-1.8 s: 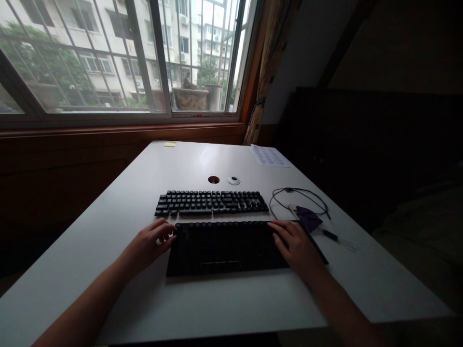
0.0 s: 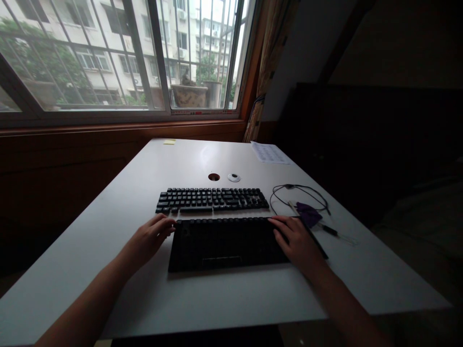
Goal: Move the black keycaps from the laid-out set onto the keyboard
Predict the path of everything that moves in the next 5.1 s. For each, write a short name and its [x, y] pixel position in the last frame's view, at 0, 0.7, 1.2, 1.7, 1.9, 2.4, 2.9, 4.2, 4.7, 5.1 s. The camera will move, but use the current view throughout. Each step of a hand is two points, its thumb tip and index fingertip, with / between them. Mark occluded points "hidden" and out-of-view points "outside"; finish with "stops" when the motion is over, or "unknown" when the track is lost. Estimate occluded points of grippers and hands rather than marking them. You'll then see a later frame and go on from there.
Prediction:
left hand: [172, 230]/[176, 226] [172, 232]/[178, 230] [167, 234]/[180, 230] [173, 231]/[179, 230] [174, 233]/[176, 231] [174, 234]/[176, 230] [174, 234]/[175, 231] [165, 228]/[179, 224] [164, 229]/[181, 231] [159, 228]/[180, 232]

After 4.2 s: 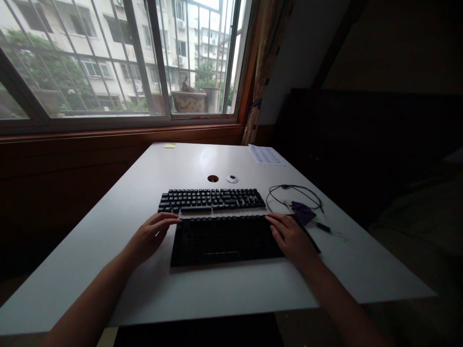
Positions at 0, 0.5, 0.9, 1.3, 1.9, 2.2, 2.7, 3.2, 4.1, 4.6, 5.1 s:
right hand: [273, 227]/[265, 217] [274, 227]/[266, 216] [274, 227]/[266, 217] [274, 226]/[266, 217] [275, 226]/[267, 217] [278, 226]/[267, 216] [299, 222]/[288, 215] [306, 220]/[298, 215] [281, 230]/[279, 213] [285, 223]/[282, 214] [288, 224]/[281, 218]

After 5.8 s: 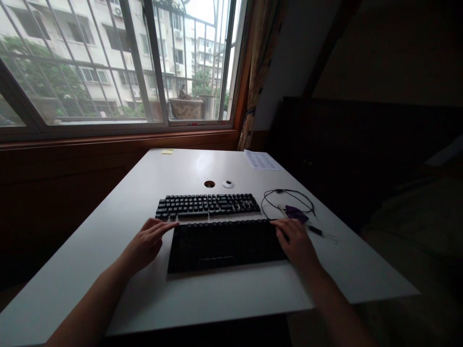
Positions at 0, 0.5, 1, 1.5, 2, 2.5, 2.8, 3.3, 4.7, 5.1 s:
black keycap: [169, 197] [169, 197] [169, 197] [168, 196] [165, 193] [164, 193] [168, 197] [189, 225] [178, 218] [178, 229]
left hand: [159, 236]/[178, 224] [153, 205]/[158, 193] [166, 193]/[166, 194] [171, 196]/[169, 196] [166, 194]/[165, 193] [166, 193]/[162, 194] [168, 199]/[165, 197] [188, 230]/[186, 226] [178, 220]/[177, 222] [175, 233]/[178, 224]
right hand: [278, 229]/[271, 223] [220, 228]/[212, 225] [215, 229]/[209, 228] [215, 227]/[209, 225] [216, 227]/[208, 225] [216, 226]/[208, 224] [216, 225]/[209, 223] [206, 228]/[204, 226] [204, 234]/[202, 230] [206, 233]/[204, 228]

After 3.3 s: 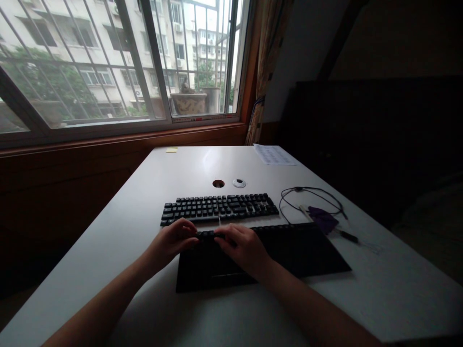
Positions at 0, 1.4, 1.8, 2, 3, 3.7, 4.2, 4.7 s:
black keycap: [198, 235] [185, 227] [185, 238] stops
left hand: [197, 242]/[194, 235] [184, 229]/[184, 231] [181, 243]/[185, 233] [181, 246]/[186, 234] [181, 247]/[185, 236] stops
right hand: [217, 239]/[215, 236] [216, 247]/[213, 241] [217, 244]/[215, 238] [218, 244]/[214, 238] [217, 243]/[215, 238] [218, 244]/[215, 238] [205, 251]/[203, 244] [195, 247]/[194, 243]

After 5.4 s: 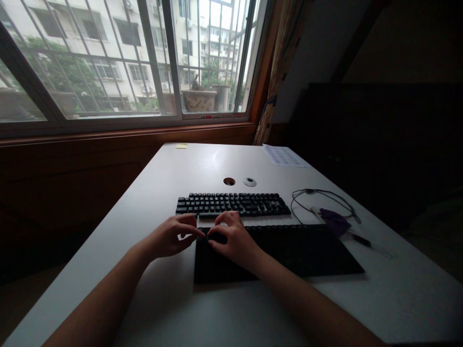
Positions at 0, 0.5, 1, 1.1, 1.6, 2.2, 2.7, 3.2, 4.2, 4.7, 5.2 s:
left hand: [195, 237]/[205, 239] [196, 239]/[199, 239] [195, 240]/[200, 239] [196, 240]/[201, 239] [195, 240]/[197, 233] stops

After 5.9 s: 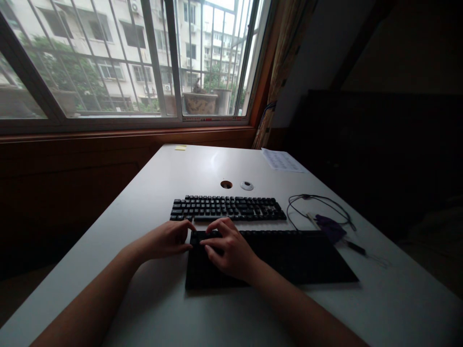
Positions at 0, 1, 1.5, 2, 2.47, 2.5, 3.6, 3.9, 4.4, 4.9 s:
black keycap: [187, 198] [187, 198] [187, 198] [187, 198] [187, 198] [187, 198] [184, 197] [186, 198] [178, 194] [179, 194]
left hand: [191, 247]/[194, 235] [190, 247]/[193, 234] [191, 247]/[195, 234] [191, 246]/[194, 235] [191, 246]/[194, 235] [191, 246]/[194, 235] [180, 199]/[184, 196] [184, 198]/[188, 197] [174, 194]/[178, 193] [181, 194]/[179, 195]
right hand: [208, 248]/[199, 244] [208, 246]/[200, 243] [207, 246]/[200, 243] [209, 240]/[203, 224] [203, 245]/[207, 224] [203, 245]/[207, 224] [208, 239]/[206, 222] [208, 240]/[206, 223] [208, 239]/[206, 223] [220, 227]/[216, 218]

